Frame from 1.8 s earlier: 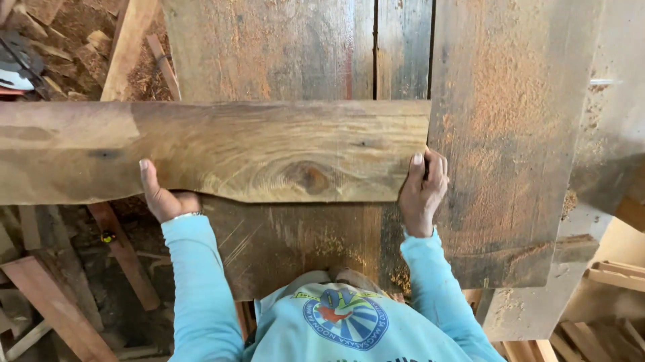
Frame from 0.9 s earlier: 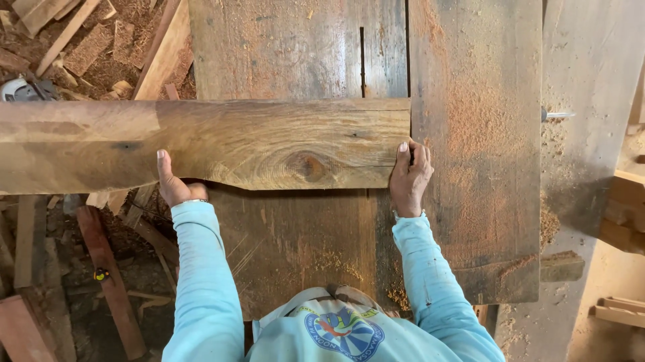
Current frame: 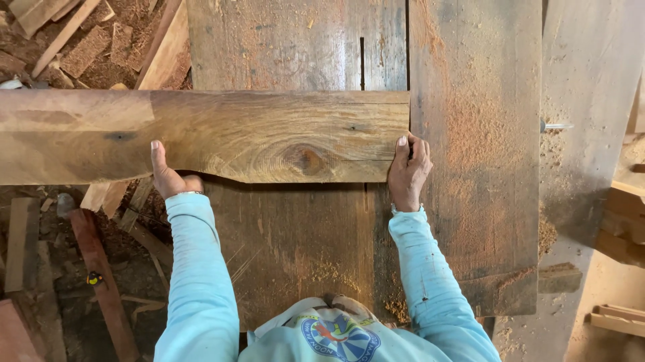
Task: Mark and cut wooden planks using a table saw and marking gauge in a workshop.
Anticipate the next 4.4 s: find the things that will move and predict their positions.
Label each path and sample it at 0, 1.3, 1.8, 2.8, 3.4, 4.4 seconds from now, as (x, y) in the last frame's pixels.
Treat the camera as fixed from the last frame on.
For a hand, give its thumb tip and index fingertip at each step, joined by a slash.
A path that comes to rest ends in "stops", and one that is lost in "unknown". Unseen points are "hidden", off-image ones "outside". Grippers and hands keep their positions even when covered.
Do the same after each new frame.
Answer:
curved wooden plank with grooves: (181, 132) (183, 92) (181, 69) (185, 50) (214, 258) (210, 296)
left hand: (154, 143)/(160, 138) (150, 106)/(153, 103) (147, 83)/(150, 79) (139, 65)/(143, 58) (170, 245)/(172, 230) (180, 247)/(142, 270)
right hand: (404, 137)/(405, 138) (405, 98)/(405, 101) (404, 73)/(406, 76) (402, 6)/(412, 8) (443, 297)/(455, 284) outside/(440, 345)

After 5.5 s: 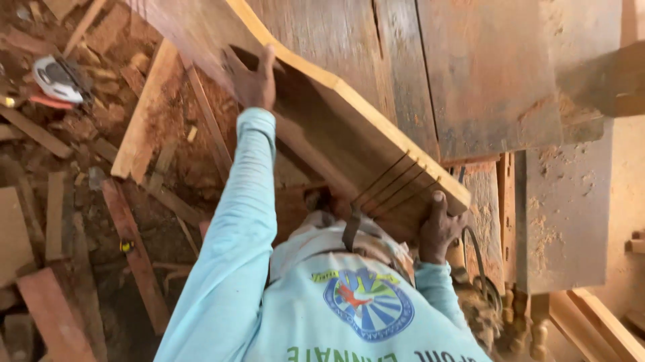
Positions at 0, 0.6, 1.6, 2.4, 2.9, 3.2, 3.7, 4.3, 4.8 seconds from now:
curved wooden plank with grooves: (287, 106) (291, 98) (273, 73) (290, 110) (300, 106) (297, 105) (292, 108) (291, 110) (286, 92)
left hand: (267, 55)/(221, 52) (281, 103)/(250, 86) (275, 106)/(243, 101) (285, 113)/(254, 105) (286, 114)/(256, 105) (284, 135)/(258, 120) (283, 184)/(271, 163) (313, 172)/(280, 144) (318, 161)/(278, 142)
right hand: (438, 204)/(447, 193) (425, 201)/(422, 200) (466, 169)/(463, 171) (469, 169)/(467, 168) (434, 216)/(428, 221) (429, 220)/(421, 224) (442, 234)/(412, 221) (428, 215)/(466, 210) (426, 195)/(434, 195)

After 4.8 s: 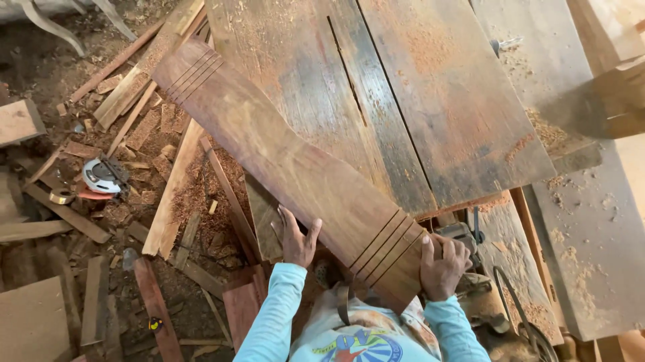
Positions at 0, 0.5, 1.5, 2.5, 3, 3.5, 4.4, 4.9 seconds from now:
curved wooden plank with grooves: (282, 163) (287, 137) (296, 114) (284, 25) outside outside outside outside
left hand: (318, 220)/(281, 206) (310, 189)/(277, 177) (329, 171)/(290, 167) (299, 86)/(264, 80) (293, 53)/(262, 48) (290, 43)/(261, 36) (295, 36)/(265, 34) (305, 29)/(271, 20)
right hand: (426, 239)/(435, 238) (417, 220)/(426, 218) (408, 193)/(415, 188) (371, 110)/(374, 102) (360, 88)/(368, 74) (354, 91)/(368, 65) (360, 95)/(364, 84) (356, 90)/(362, 76)

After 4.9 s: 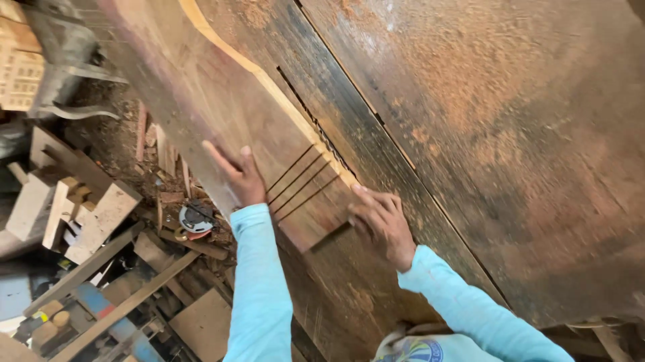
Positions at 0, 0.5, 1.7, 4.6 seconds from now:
curved wooden plank with grooves: (197, 85) (243, 114) (247, 168) (262, 134)
left hand: (252, 153)/(211, 147) (332, 188)/(300, 169) (306, 225)/(261, 210) (276, 211)/(259, 201)
right hand: (354, 221)/(353, 208) (531, 270)/(535, 258) (367, 242)/(379, 240) unknown

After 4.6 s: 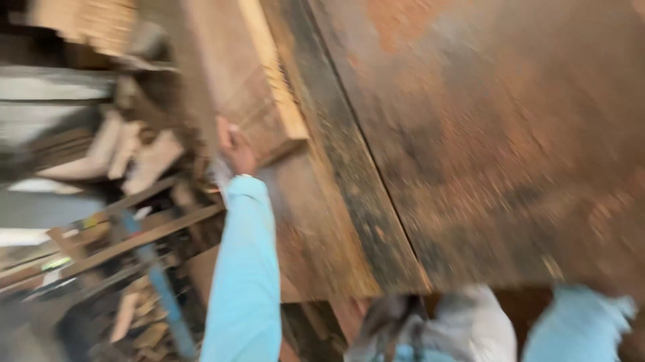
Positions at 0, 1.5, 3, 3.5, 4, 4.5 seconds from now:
curved wooden plank with grooves: (227, 50) (209, 44) (227, 150) (238, 157) (201, 136) (209, 154)
left hand: (231, 128)/(222, 119) (256, 218)/(235, 191) (244, 316)/(231, 297) (234, 319)/(224, 291) (216, 338)/(209, 300) (265, 334)/(256, 295)

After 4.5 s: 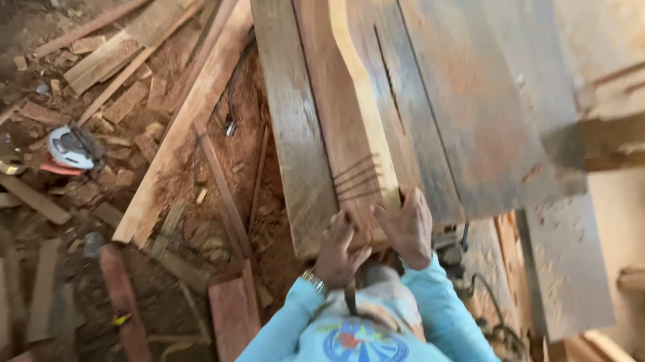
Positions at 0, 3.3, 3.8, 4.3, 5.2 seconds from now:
curved wooden plank with grooves: (338, 85) (363, 154) (363, 154) (317, 44) (303, 76)
wooden marking gauge: hidden hidden hidden outside (351, 152)
left hand: (361, 249)/(340, 220) (165, 333)/(167, 335) (211, 89)/(221, 85) (341, 148)/(402, 138) (340, 90)/(377, 127)
right hand: (374, 207)/(398, 191) (478, 252)/(469, 234) unknown

